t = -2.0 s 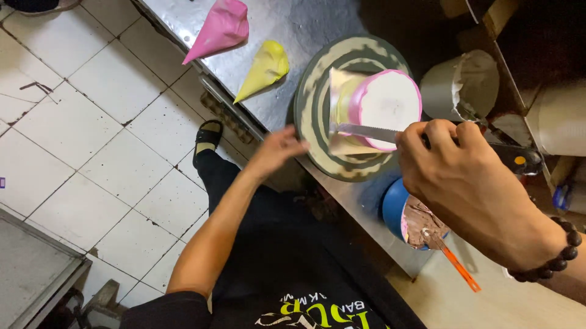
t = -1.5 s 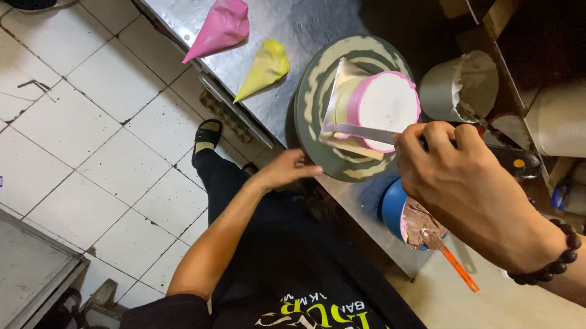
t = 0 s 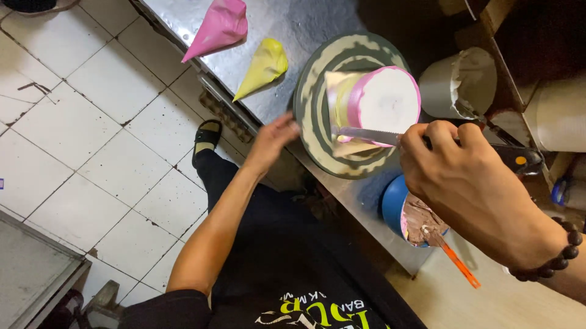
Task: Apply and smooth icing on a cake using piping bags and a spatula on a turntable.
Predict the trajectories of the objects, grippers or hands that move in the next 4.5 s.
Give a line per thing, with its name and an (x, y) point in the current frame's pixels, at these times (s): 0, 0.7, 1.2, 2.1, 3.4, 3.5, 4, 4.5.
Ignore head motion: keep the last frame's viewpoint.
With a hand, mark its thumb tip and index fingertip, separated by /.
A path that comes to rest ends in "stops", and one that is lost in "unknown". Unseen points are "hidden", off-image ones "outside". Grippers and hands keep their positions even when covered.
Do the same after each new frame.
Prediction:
metal icing spatula with black handle: (396, 139) (391, 142) (430, 175) (408, 249) (374, 265) (393, 248) (421, 170) (416, 155)
round grey-green cake turntable: (353, 106) (353, 104) (355, 105) (359, 93) (357, 101) (357, 102) (364, 105) (364, 104)
pink and yellow iced cake on board: (379, 105) (375, 105) (375, 105) (362, 80) (362, 88) (363, 92) (373, 101) (372, 101)
left hand: (300, 133)/(302, 117) (284, 119)/(289, 103) (295, 144)/(295, 129) (366, 231)/(370, 210) (296, 133)/(292, 129) (293, 119)/(290, 119) (307, 109)/(298, 90) (306, 102)/(297, 80)
right hand: (442, 142)/(434, 128) (442, 150)/(432, 134) (466, 192)/(466, 179) (382, 276)/(407, 266) (346, 299)/(369, 279) (366, 286)/(389, 265) (400, 206)/(421, 187) (398, 193)/(415, 171)

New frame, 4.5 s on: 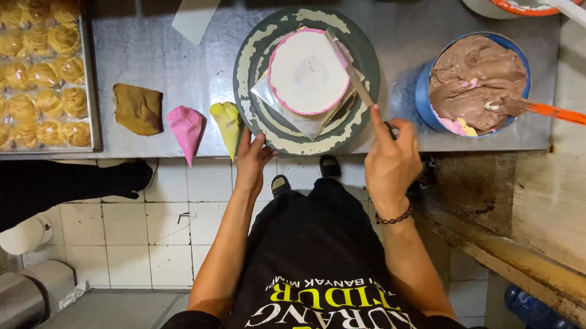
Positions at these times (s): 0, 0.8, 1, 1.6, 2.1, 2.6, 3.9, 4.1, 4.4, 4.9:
metal icing spatula with black handle: (363, 93) (449, 153) (447, 170) (384, 114) (362, 101) (412, 150) (371, 104) (363, 101) (346, 103) (431, 180)
pink and yellow iced cake on board: (309, 74) (297, 76) (297, 77) (308, 77) (308, 76) (306, 78) stops
left hand: (260, 132)/(249, 119) (261, 146)/(269, 141) (274, 147)/(277, 147) (256, 134)/(249, 121) (260, 139)/(252, 124) (247, 145)/(247, 134) (258, 134)/(249, 119) (260, 135)/(251, 120) (260, 136)/(251, 120) (246, 144)/(251, 131)
right hand: (381, 134)/(372, 110) (433, 186)/(451, 167) (436, 207)/(451, 185) (395, 157)/(390, 130) (375, 144)/(367, 116) (409, 188)/(414, 162) (381, 152)/(376, 123) (375, 150)/(369, 120) (361, 154)/(353, 124) (418, 199)/(429, 184)

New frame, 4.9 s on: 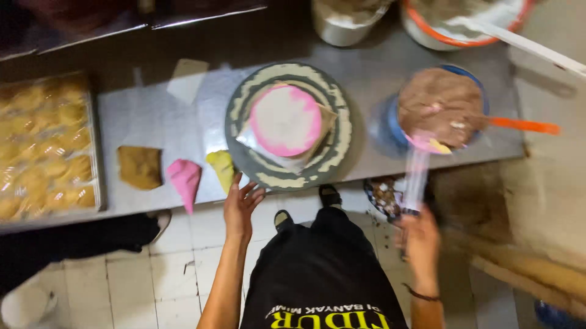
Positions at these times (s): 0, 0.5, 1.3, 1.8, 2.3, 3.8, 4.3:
metal icing spatula with black handle: (413, 196) (405, 207) (337, 139) (335, 183) (441, 159) (318, 148) (342, 122)
left hand: (236, 184)/(240, 172) (237, 165)/(232, 157) (243, 168)/(236, 157) (238, 173)/(237, 163) (252, 180)/(258, 174) (247, 172)/(245, 162) (254, 176)/(250, 167)
right hand: (404, 216)/(413, 200) (408, 241)/(409, 216) (355, 179)/(344, 154) (360, 214)/(355, 186) (426, 200)/(445, 183) (333, 189)/(324, 165) (359, 165)/(352, 139)

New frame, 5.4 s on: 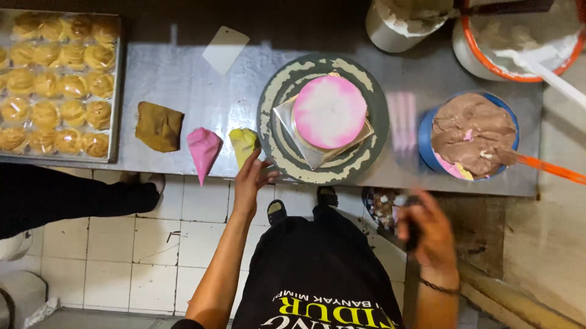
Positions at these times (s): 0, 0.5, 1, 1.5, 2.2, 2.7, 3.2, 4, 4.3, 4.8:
metal icing spatula with black handle: (405, 164) (457, 181) (395, 171) (375, 143) (354, 148) (446, 211) (400, 222) (385, 172) stops
pink and yellow iced cake on board: (329, 113) (323, 111) (322, 110) (325, 111) (324, 111) (329, 109) (329, 109) (329, 109) (329, 112) (318, 183)
left hand: (257, 160)/(259, 148) (259, 155)/(265, 149) (258, 144)/(255, 136) (269, 150)/(263, 140) (270, 152)/(264, 142) (246, 166)/(254, 161) (174, 142)/(164, 132) (261, 128)/(258, 112) (276, 109)/(276, 107) (273, 196)/(274, 184)
right hand: (408, 212)/(407, 189) (431, 217)/(451, 202) (392, 215)/(398, 194) (384, 188)/(382, 164) (362, 192)/(362, 167) (425, 234)/(438, 222) (386, 253)/(396, 235) (387, 146)/(391, 141) (368, 130)/(377, 128) (354, 200)/(360, 185)

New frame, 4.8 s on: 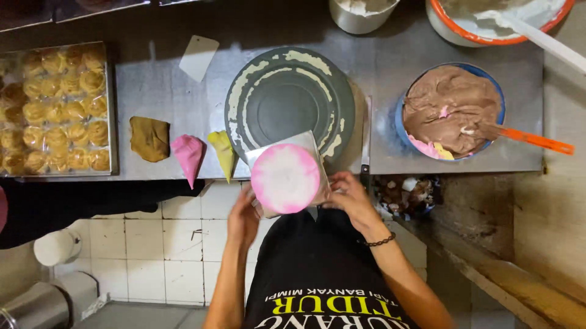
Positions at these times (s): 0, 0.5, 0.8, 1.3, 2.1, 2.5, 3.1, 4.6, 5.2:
pink and yellow iced cake on board: (286, 178) (272, 188) (123, 148) outside outside outside hidden hidden hidden
white iced cake on board: hidden hidden hidden outside outside outside (77, 168) (284, 114) (284, 114)
pink piping bag: (188, 155) (188, 155) (188, 155) (188, 155) (188, 155) (188, 155) (188, 155) (188, 155) (207, 203)
left hand: (248, 194)/(250, 182) (242, 215)/(241, 183) (114, 192)/(109, 153) outside outside outside (101, 207)/(94, 171) (184, 97)/(183, 82) (199, 205)/(200, 170)
right hand: (326, 192)/(333, 177) (305, 210)/(302, 169) (188, 170)/(169, 118) outside outside outside (137, 137)/(138, 128) (332, 179)/(339, 170) (225, 216)/(207, 199)

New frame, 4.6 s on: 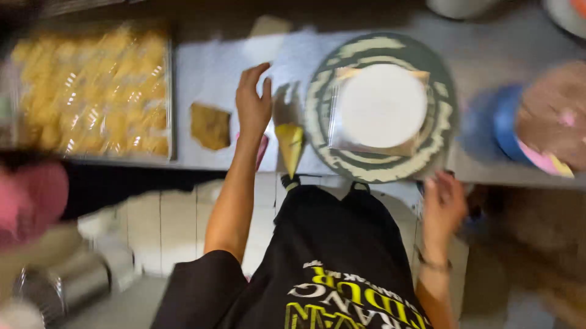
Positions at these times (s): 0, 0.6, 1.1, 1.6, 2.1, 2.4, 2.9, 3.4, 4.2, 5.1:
pink piping bag: (262, 148) (287, 197) (306, 220) (327, 243) (476, 207) (486, 174) (456, 161) (460, 166) (464, 170) (463, 165)
left hand: (272, 83)/(272, 67) (284, 205)/(280, 164) (302, 249)/(294, 233) (328, 262)/(325, 243) (362, 192)/(357, 174) (317, 162)/(321, 146) (329, 165)/(332, 148) (311, 171)/(322, 151) (315, 183)/(314, 155) (317, 192)/(318, 160)
right hand: (425, 185)/(434, 175) (320, 221)/(305, 203) (313, 250)/(310, 243) (341, 275)/(334, 267) (488, 218)/(489, 201) (493, 189)/(516, 173) (460, 169)/(478, 158) (465, 168)/(477, 159) stops

